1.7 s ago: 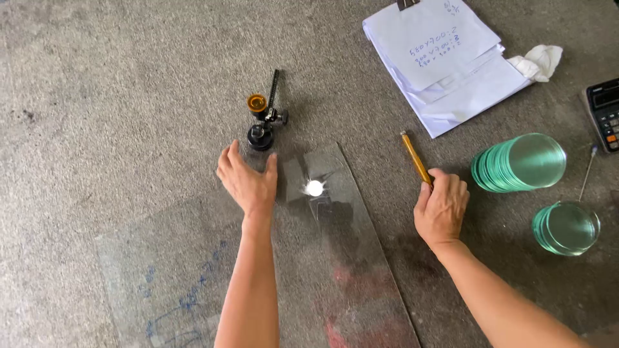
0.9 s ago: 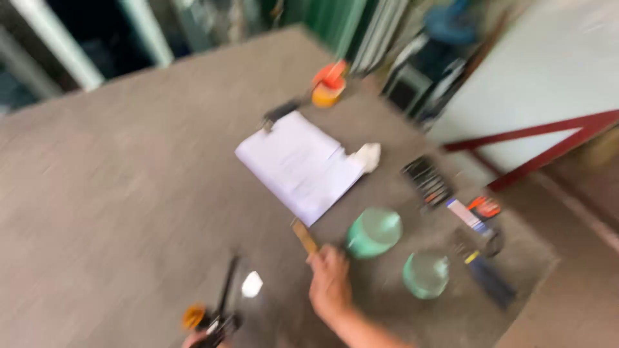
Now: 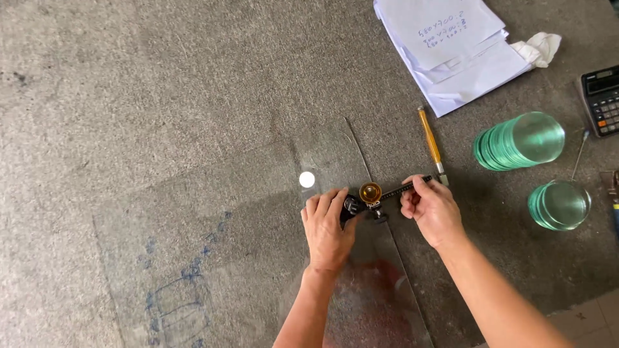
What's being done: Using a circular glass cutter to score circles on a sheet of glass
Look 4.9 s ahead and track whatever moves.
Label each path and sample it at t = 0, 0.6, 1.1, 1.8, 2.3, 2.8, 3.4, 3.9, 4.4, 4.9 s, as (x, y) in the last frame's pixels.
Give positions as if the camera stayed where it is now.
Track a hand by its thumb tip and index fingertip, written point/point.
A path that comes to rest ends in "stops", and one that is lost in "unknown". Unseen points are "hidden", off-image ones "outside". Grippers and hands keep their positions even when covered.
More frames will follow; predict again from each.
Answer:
black circular glass cutter with amber cup: (372, 201) (373, 193) (375, 191) (377, 187) (372, 189) (375, 185) (360, 173) (357, 171) (359, 169) (381, 184)
left hand: (358, 218)/(346, 190) (349, 208)/(339, 184) (350, 209)/(340, 181) (358, 207)/(342, 177) (361, 200)/(341, 177) (357, 204)/(342, 178) (359, 197)/(343, 177) (353, 192)/(340, 176) (355, 193)/(341, 176) (356, 206)/(343, 179)
right hand: (415, 179)/(405, 184) (413, 172)/(417, 169) (416, 169)/(421, 164) (416, 166)/(423, 160) (409, 165)/(413, 159) (411, 164)/(417, 157) (354, 126)/(350, 112) (345, 128)/(340, 114) (344, 127)/(340, 113) (409, 151)/(417, 142)

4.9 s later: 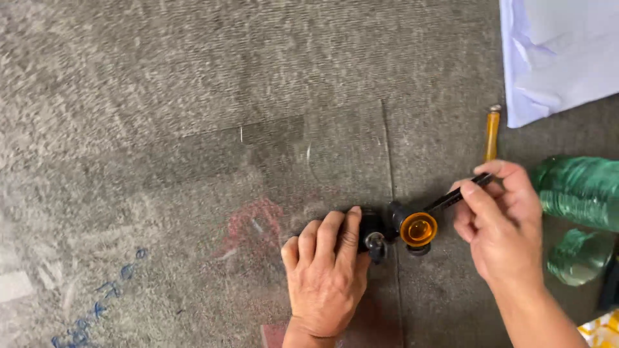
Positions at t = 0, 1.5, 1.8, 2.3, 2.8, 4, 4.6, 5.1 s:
black circular glass cutter with amber cup: (412, 226) (403, 239) (403, 235) (384, 255) (377, 238) (429, 270) (394, 216) (385, 204)
left hand: (366, 251)/(357, 210) (356, 257)/(357, 211) (358, 257)/(358, 210) (355, 253)/(358, 207) (359, 253)/(359, 205) (353, 275)/(317, 240) (219, 243)/(143, 226) (221, 239)/(144, 224)
right hand: (467, 186)/(482, 175) (453, 220)/(458, 218) (461, 222)/(470, 209) (382, 287)/(395, 268) (376, 275)/(383, 250) (463, 231)/(461, 217) (455, 211)/(441, 226) (396, 115)/(397, 138)

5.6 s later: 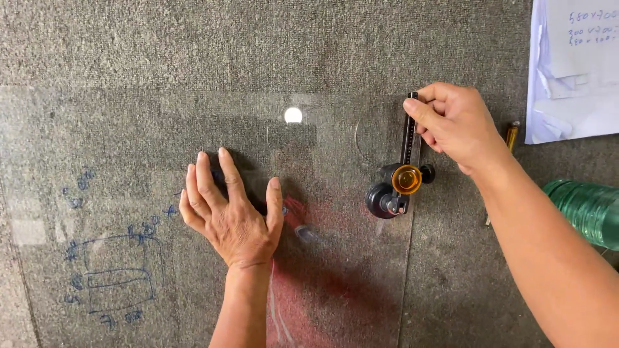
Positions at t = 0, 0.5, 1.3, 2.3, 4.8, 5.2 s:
black circular glass cutter with amber cup: (404, 182) (396, 178) (395, 180) (419, 197) stops
thin swab with purple tip: (618, 236) (618, 236) (618, 236) (618, 236) hidden (423, 261)
left hand: (274, 178)/(222, 150) (279, 178)/(224, 149) (284, 178)/(229, 149) (286, 186)/(222, 152) (277, 180)/(217, 150) (276, 179)/(217, 150)
right hand: (406, 103)/(410, 114) (407, 99)/(415, 111) (412, 110)/(432, 133) (474, 208)/(476, 208) (577, 308)/(595, 295) (413, 271)/(412, 268)

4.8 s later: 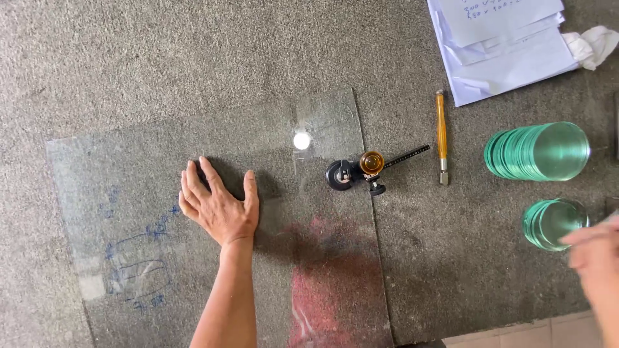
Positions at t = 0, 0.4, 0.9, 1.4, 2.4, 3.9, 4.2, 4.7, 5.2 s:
thin swab with purple tip: hidden (367, 210) (359, 208) (422, 235) (416, 222) (344, 216) (314, 175) (363, 198) (329, 176)
left hand: (251, 175)/(201, 159) (248, 173)/(200, 158) (251, 175)/(200, 158) (357, 205)/(345, 164) (354, 183)/(350, 171) (225, 192)/(181, 176) (225, 194)/(181, 177) (227, 193)/(182, 177) (230, 192)/(186, 176)
right hand: (549, 246)/(560, 229) (385, 237)/(386, 235) (383, 234)/(383, 237) (422, 249)/(423, 248) (420, 239)/(422, 238) (370, 235)/(367, 232) (328, 203)/(326, 205) (378, 217)/(379, 216) (367, 175)/(364, 177)

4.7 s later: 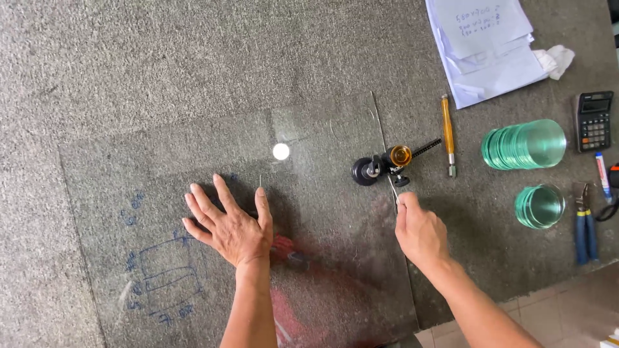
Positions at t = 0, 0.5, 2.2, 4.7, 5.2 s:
thin swab with purple tip: (394, 189) (370, 169) hidden (494, 254) (374, 222)
left hand: (260, 191)/(214, 177) (263, 190)/(217, 176) (512, 321)/(506, 295) (364, 330)/(357, 317) (318, 312)/(287, 306)
right hand: (400, 209)/(399, 208) (397, 168)/(391, 171) outside (505, 284)/(499, 280) (391, 243)/(391, 246)

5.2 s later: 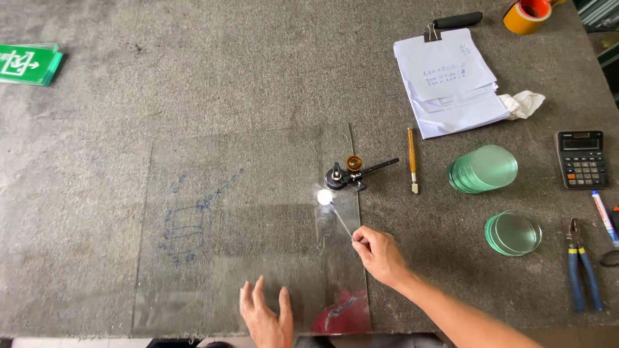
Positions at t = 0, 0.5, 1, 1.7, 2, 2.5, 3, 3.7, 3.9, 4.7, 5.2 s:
thin swab with purple tip: (341, 221) (314, 195) (331, 170) (327, 165) (325, 205) (352, 196) (349, 210) (454, 228) (493, 243) (457, 218) (457, 218)
left hand: (284, 291)/(261, 279) (252, 184)/(227, 172) (257, 185)/(228, 173) (258, 182)/(230, 172) (256, 182)/(228, 172) (259, 186)/(230, 174) (259, 186)/(230, 173) (256, 180)/(228, 170) (257, 177)/(230, 168) (261, 180)/(230, 170) (260, 185)/(227, 173)
right hand: (354, 243)/(355, 245) (305, 216)/(303, 219) (314, 176)/(313, 178) (309, 172)/(306, 171) (320, 229)/(314, 232) (352, 214)/(350, 216) (352, 235)/(351, 238) (455, 256)/(452, 257) (479, 263)/(476, 264) (485, 249)/(502, 205) (461, 217)/(471, 203)

